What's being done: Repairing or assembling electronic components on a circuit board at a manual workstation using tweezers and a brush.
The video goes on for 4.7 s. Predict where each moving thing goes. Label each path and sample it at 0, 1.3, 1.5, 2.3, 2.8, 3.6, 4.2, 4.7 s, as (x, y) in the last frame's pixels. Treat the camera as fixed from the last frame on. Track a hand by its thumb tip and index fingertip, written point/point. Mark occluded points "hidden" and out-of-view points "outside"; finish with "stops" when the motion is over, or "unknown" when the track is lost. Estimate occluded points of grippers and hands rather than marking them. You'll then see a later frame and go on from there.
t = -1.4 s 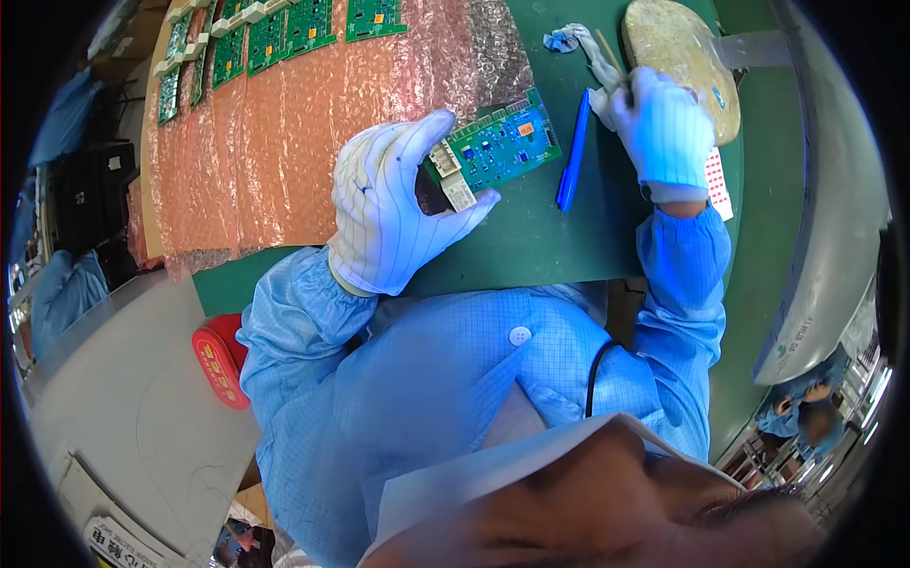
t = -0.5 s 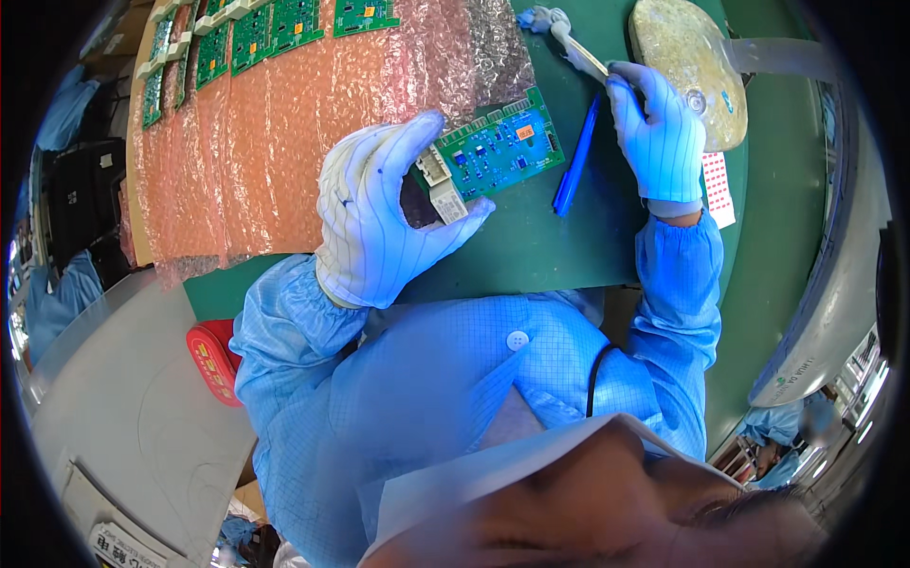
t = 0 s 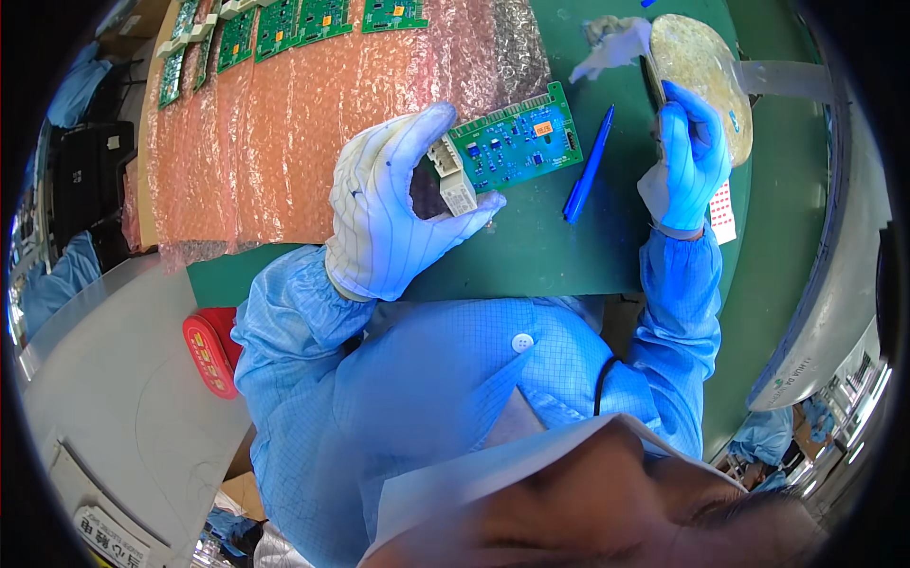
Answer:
green circuit board with white connector: (509, 148) (507, 145) (506, 144) (465, 209) stops
thin wooden stick: (655, 82) (638, 94) (679, 89) (624, 114) stops
blue-stained white rag: (614, 45) (592, 66) (631, 61) (631, 77) stops
right hand: (668, 106)/(665, 86) (652, 126)/(647, 108) (679, 119)/(677, 104) (643, 197)/(644, 163) (648, 338)/(655, 330) (613, 388)/(619, 370) (609, 380)/(616, 372) (596, 358)/(587, 352)

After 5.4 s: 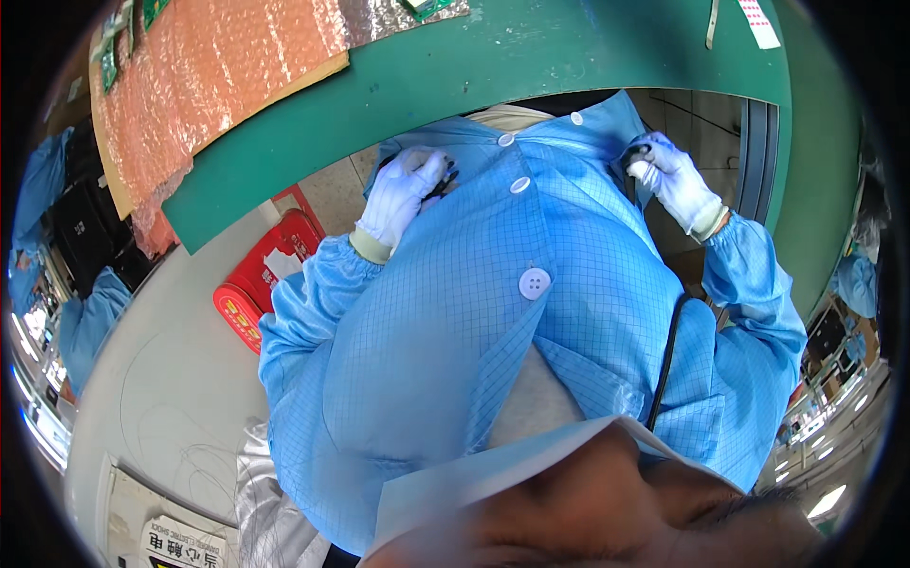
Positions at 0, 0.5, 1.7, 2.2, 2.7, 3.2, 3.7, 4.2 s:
green circuit board with white connector: (424, 7) (424, 7) (424, 7) (424, 7) (424, 7) (424, 7) outside outside
left hand: (446, 186)/(445, 156) (455, 175)/(463, 145) (472, 173)/(463, 123) (474, 149)/(482, 122) (479, 155)/(486, 116) (442, 118)/(427, 73) (487, 19)/outside (499, 20)/outside
right hand: (630, 160)/(633, 158) (584, 116)/(585, 142) (519, 127)/(535, 147) (512, 135)/(533, 153) (504, 154)/(522, 159) outside unknown

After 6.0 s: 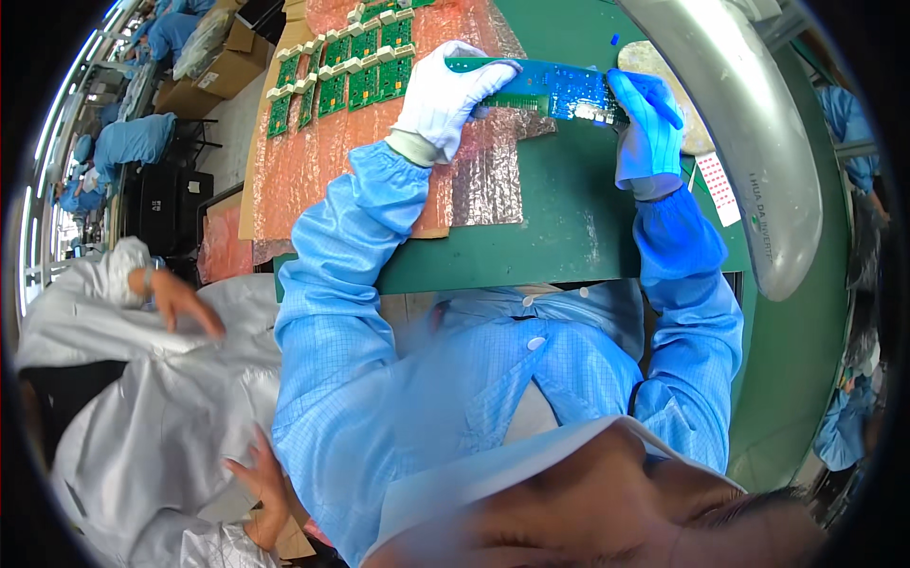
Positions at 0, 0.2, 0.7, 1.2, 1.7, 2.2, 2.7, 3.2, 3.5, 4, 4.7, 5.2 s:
green circuit board with white connector: (583, 95) (619, 90) (648, 106) (598, 90) (622, 102) (635, 129) (630, 105) (621, 104) (630, 105) (634, 108) (626, 130) (625, 137)
green circuit board with white connector: (505, 82) (561, 75) (534, 72) stops
blue pen: (651, 102) (695, 115) (746, 130) (711, 110) (749, 145) (759, 193) (749, 143) (756, 155) (747, 143) (746, 141) (729, 179) (738, 175)
left hand: (512, 72)/(502, 66) (568, 71)/(536, 60) (570, 39)/(528, 7) (554, 55)/(595, 78) (577, 63)/(619, 86) (598, 114)/(633, 112) (602, 68)/(632, 75) (594, 70)/(625, 80) (599, 66)/(629, 77) (600, 72)/(623, 75) (633, 138)/(634, 94) (632, 145)/(635, 99)
right hand: (611, 93)/(611, 75) (643, 100)/(653, 89) (711, 103)/(692, 89) (710, 97)/(682, 85) (729, 119)/(710, 99) (756, 176)/(737, 144) (747, 117)/(726, 100) (728, 100)/(713, 85) (701, 109)/(702, 89) (706, 114)/(709, 92) (707, 148)/(687, 143) (721, 139)/(693, 135)

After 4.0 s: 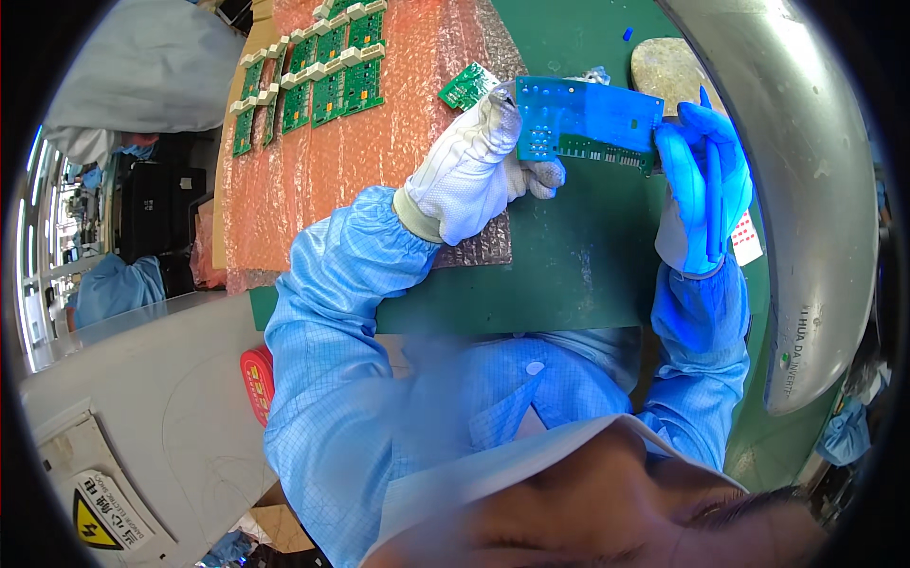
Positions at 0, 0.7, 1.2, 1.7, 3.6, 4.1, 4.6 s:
green circuit board with white connector: (589, 125) (582, 149) (583, 154) (568, 159) hidden (593, 151) (582, 142)
blue pen: (711, 173) (678, 224) (692, 220) (670, 147) (715, 218) (715, 221) (714, 166)
left hand: (503, 99)/(557, 93) (561, 171)/(570, 115) (562, 179)/(570, 121) (559, 185)/(577, 124) unknown
right hand: (663, 137)/(671, 109) (652, 185)/(629, 176) (672, 174)/(640, 165) (634, 111)/(624, 109) (705, 160)/(684, 157) (699, 156)/(683, 151) (690, 118)/(677, 98)

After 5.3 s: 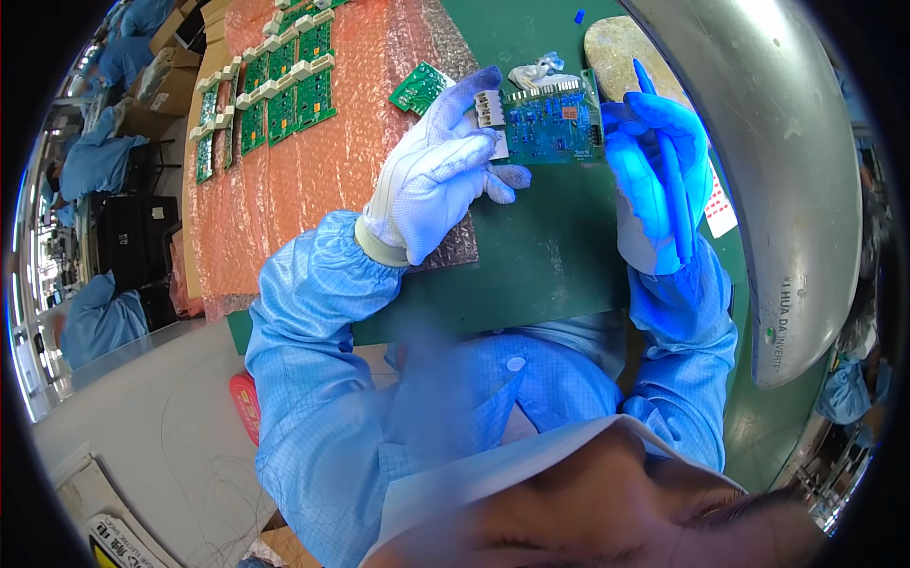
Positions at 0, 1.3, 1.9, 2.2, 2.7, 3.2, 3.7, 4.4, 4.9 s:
green circuit board with white connector: (543, 122) (569, 150) (548, 158) (545, 157) (742, 183) hidden hidden hidden hidden
green circuit board with white connector: (422, 89) (422, 89) (422, 89) (422, 89) (422, 89) (453, 106) (497, 182) (507, 205) (503, 101)
blue pen: (667, 159) (669, 142) (669, 144) (668, 140) (739, 230) (772, 291) (612, 123) (716, 222) (665, 222)
left hand: (487, 138)/(488, 80) (536, 241)/(534, 152) (499, 190)/(479, 99) (489, 173)/(478, 100) (511, 330)/(535, 258) (424, 88)/(459, 49) (462, 146)/(490, 107) (547, 172)/(531, 138) (436, 83)/(456, 62)
right hand: (613, 145)/(623, 97) (638, 141)/(634, 86) (653, 131)/(627, 83) (650, 125)/(626, 84) (738, 187)/(749, 158) (745, 194)/(754, 171) (569, 110)/(566, 78) (705, 184)/(717, 161) (660, 196)/(671, 186)

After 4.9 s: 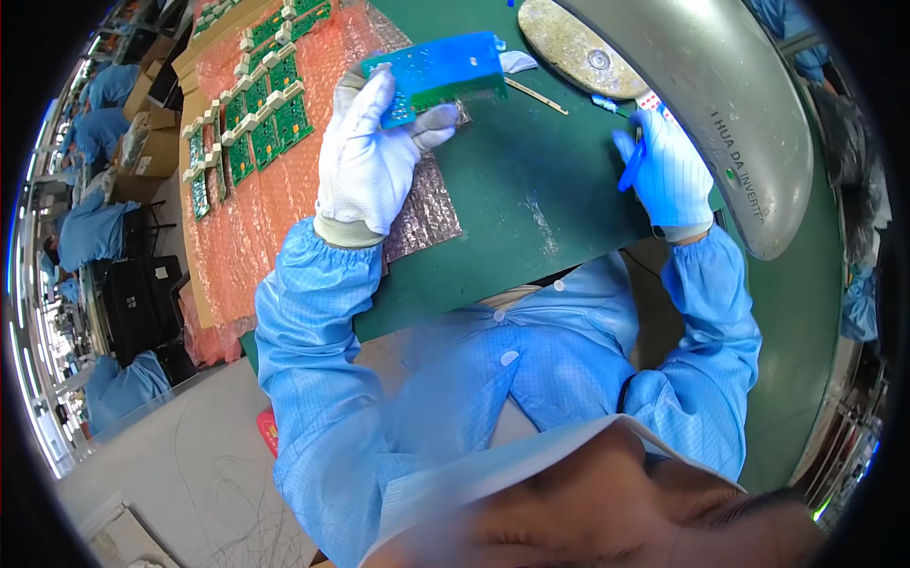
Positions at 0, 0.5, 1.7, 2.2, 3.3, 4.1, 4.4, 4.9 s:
green circuit board with white connector: (434, 75) (427, 77) (426, 71) (468, 81) (467, 84) (387, 55) (407, 67) (453, 88)
blue pen: (633, 163) (645, 188) (609, 48) (600, 80) (593, 78) (539, 128) (575, 213) (554, 243)
metal tweezers: (529, 113) (529, 113) (529, 113) (529, 113) (529, 113) (508, 93) (530, 162) (528, 199)
small green-handled brush: (611, 108) (617, 134) (531, 100) (531, 100) (531, 100) (531, 100) (531, 100) hidden
left hand: (381, 79)/(398, 60) (351, 70)/(399, 53) (350, 79)/(415, 57) (386, 86)/(443, 68) (383, 84)/(453, 72) (311, 75)/(379, 50) (324, 79)/(400, 52) (357, 82)/(433, 65)
right hand: (622, 140)/(629, 129) (649, 172)/(646, 158) (546, 14)/(532, 12) (550, 78)/(550, 60) (543, 72)/(546, 45) (539, 119)/(537, 113) (541, 224)/(552, 189) (539, 285)/(535, 226)

